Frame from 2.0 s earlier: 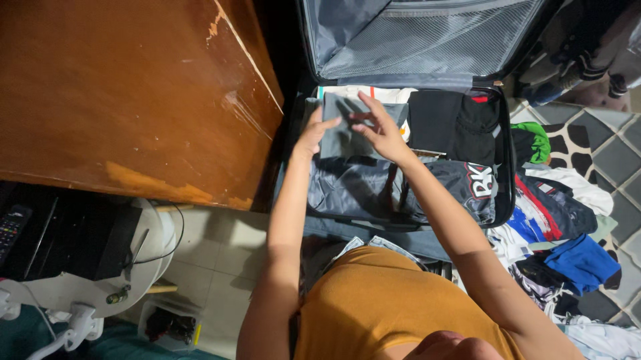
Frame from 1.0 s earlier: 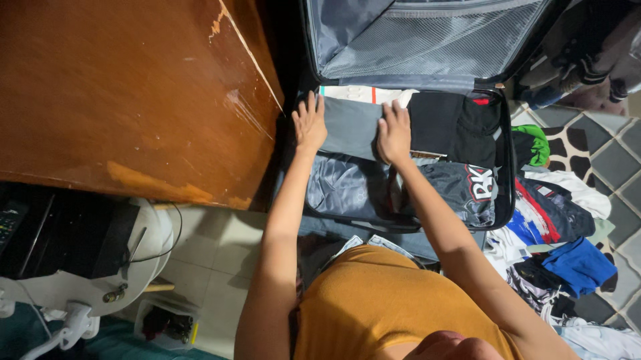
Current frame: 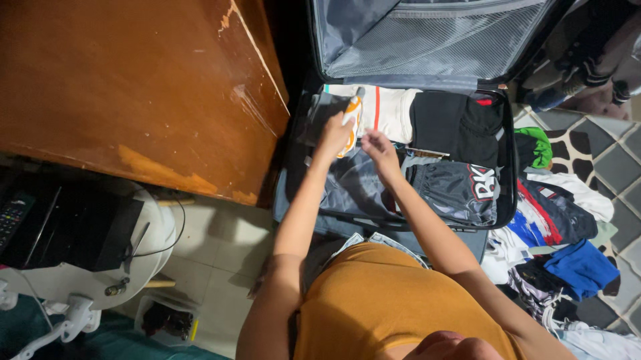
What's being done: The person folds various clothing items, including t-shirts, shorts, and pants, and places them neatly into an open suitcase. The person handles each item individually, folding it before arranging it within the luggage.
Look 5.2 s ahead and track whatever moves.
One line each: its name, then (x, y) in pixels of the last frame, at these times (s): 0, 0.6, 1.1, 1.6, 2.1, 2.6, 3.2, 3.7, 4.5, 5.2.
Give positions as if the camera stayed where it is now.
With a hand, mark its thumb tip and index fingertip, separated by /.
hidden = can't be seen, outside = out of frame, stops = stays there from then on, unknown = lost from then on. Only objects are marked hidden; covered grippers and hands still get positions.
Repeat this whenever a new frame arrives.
gray Star Wars BB-8 t-shirt: (335, 118) (347, 87) (363, 103) (367, 104) (362, 98) (367, 97) (385, 113) stops
dark Brooklyn Nets shorts with colorful stripes: (551, 214) (551, 214) (551, 214) (551, 214) (551, 214) (551, 214) (551, 214) (551, 214) (550, 218) (582, 170)
left hand: (354, 117)/(350, 117) (307, 71)/(319, 63) (325, 118)/(323, 95) (327, 106)/(327, 93) (348, 99)/(341, 85) (341, 98)/(332, 85) (363, 104)/(358, 88) (406, 131)/(404, 105) (400, 149)/(402, 124) (414, 149)/(420, 130)
right hand: (365, 146)/(365, 132) (388, 112)/(386, 94) (402, 121)/(401, 95) (413, 109)/(416, 89) (369, 99)/(378, 85) (379, 95)/(393, 86) (414, 110)/(420, 96) (434, 121)/(441, 105) (514, 210)/(529, 202) (632, 152)/outside

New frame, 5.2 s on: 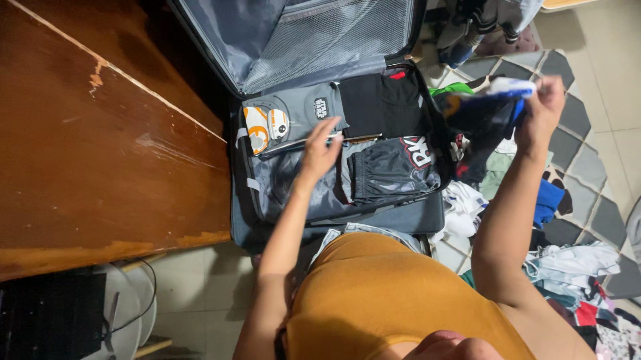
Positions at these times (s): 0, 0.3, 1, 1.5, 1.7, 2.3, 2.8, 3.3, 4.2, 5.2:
dark Brooklyn Nets shorts with colorful stripes: (486, 118) (439, 125) (382, 135) (357, 151) (351, 156) (309, 148) (305, 134) (303, 126) (315, 67) (311, 100)
left hand: (339, 138)/(338, 119) (391, 147)/(370, 102) (332, 134)/(335, 122) (324, 155)/(338, 135) (335, 154)/(331, 113) (226, 98)/(239, 102) (210, 99)/(219, 93) (194, 106)/(197, 100) (170, 87)/(158, 74) (308, 98)/(287, 71)
right hand: (527, 90)/(539, 89) (474, 85)/(483, 79) (429, 122)/(431, 108) (357, 131)/(355, 129) (340, 132)/(339, 129) (394, 168)/(392, 162) (385, 125)/(366, 120) (400, 122)/(393, 124) (482, 3)/outside (347, 79)/(335, 63)

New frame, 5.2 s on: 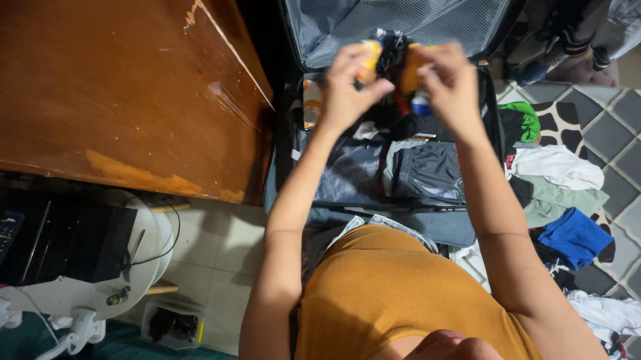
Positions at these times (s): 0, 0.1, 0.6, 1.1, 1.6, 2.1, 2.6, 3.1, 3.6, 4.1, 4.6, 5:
dark Brooklyn Nets shorts with colorful stripes: (393, 85) (396, 100) (381, 109) (426, 112) (452, 131) (434, 165) (427, 159) (429, 163) (360, 159) (347, 166) stops
left hand: (382, 84)/(369, 54) (402, 83)/(393, 59) (347, 79)/(342, 64) (372, 84)/(359, 79) (409, 180)/(424, 162) (392, 159)/(384, 138) (394, 171)/(393, 143) (388, 169)/(387, 146) (330, 172)/(329, 143) (326, 184)/(323, 157) (327, 188)/(337, 158) (325, 180)/(339, 158)
right hand: (427, 72)/(420, 53) (399, 83)/(389, 54) (434, 107)/(439, 93) (489, 67)/(493, 65) (522, 170)/(518, 163) (471, 163)/(479, 143) (454, 178)/(461, 139) (455, 175)/(464, 145) (391, 177)/(389, 141) (370, 177)/(367, 153) (365, 188)/(350, 163) (367, 185)/(349, 162)

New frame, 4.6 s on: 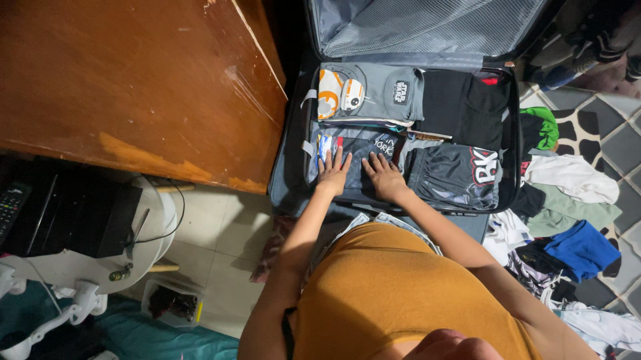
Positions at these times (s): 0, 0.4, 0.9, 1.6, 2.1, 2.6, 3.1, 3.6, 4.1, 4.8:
black t-shirt with white and red print: (529, 200) (529, 200) (529, 200) (529, 200) (529, 200) (531, 188) (638, 136) (540, 117) (480, 142) (475, 124)
left hand: (337, 183)/(350, 153) (336, 175)/(352, 153) (355, 173)/(354, 140) (345, 183)/(364, 152) (345, 186)/(374, 166) (353, 179)/(360, 147) (349, 156)/(355, 134) (422, 161)/(424, 125) (370, 160)/(373, 146) (443, 159)/(442, 139)
right hand: (377, 186)/(364, 159) (380, 183)/(363, 158) (377, 172)/(368, 150) (472, 139)/(475, 125) (549, 175)/(550, 172) (511, 176)/(517, 176) outside outside (553, 121)/(555, 105) (490, 93)/(491, 92)

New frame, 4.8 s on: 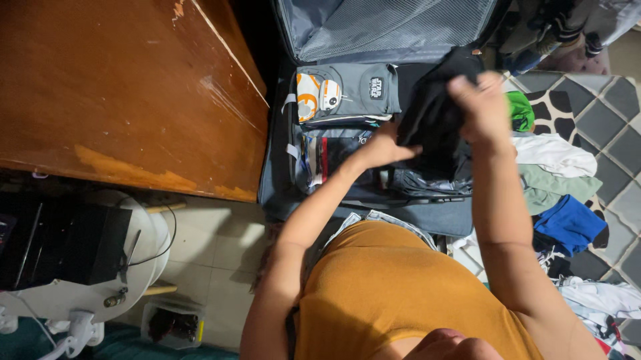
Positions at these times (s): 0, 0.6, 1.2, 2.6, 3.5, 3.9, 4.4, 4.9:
black t-shirt with white and red print: (438, 115) (444, 101) (400, 147) (423, 2) (384, 90) (384, 90) (381, 102) (380, 102)
left hand: (419, 152)/(417, 133) (323, 60)/(322, 44) (417, 110)/(431, 82) (228, 20)/outside (291, 82)/(280, 68) (285, 96)/(290, 93) (271, 137)/(283, 115) (278, 137)/(280, 119)
right hand: (452, 85)/(453, 84) (617, 49)/(613, 23) (417, 140)/(419, 71) (626, 21)/(632, 8) (472, 90)/(478, 77) (458, 116)/(457, 92) (469, 152)/(463, 120) (461, 141)/(460, 116)

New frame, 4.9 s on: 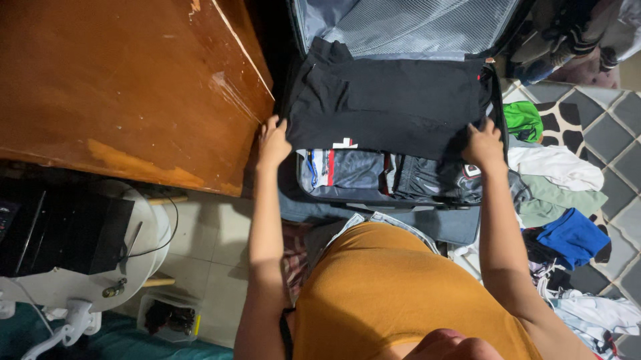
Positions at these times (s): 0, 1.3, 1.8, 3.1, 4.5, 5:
black t-shirt with white and red print: (389, 107) (393, 106) (391, 105) (394, 100) (389, 125) (395, 125)
left hand: (282, 139)/(285, 120) (302, 122)/(303, 106) (279, 122)/(284, 105) (307, 39)/(304, 48) (303, 114)/(297, 92) (385, 121)/(392, 105)
right hand: (468, 148)/(467, 122) (340, 139)/(333, 135) (346, 144)/(333, 134) (488, 59)/(494, 55) (463, 136)/(478, 110) (468, 126)/(490, 103)

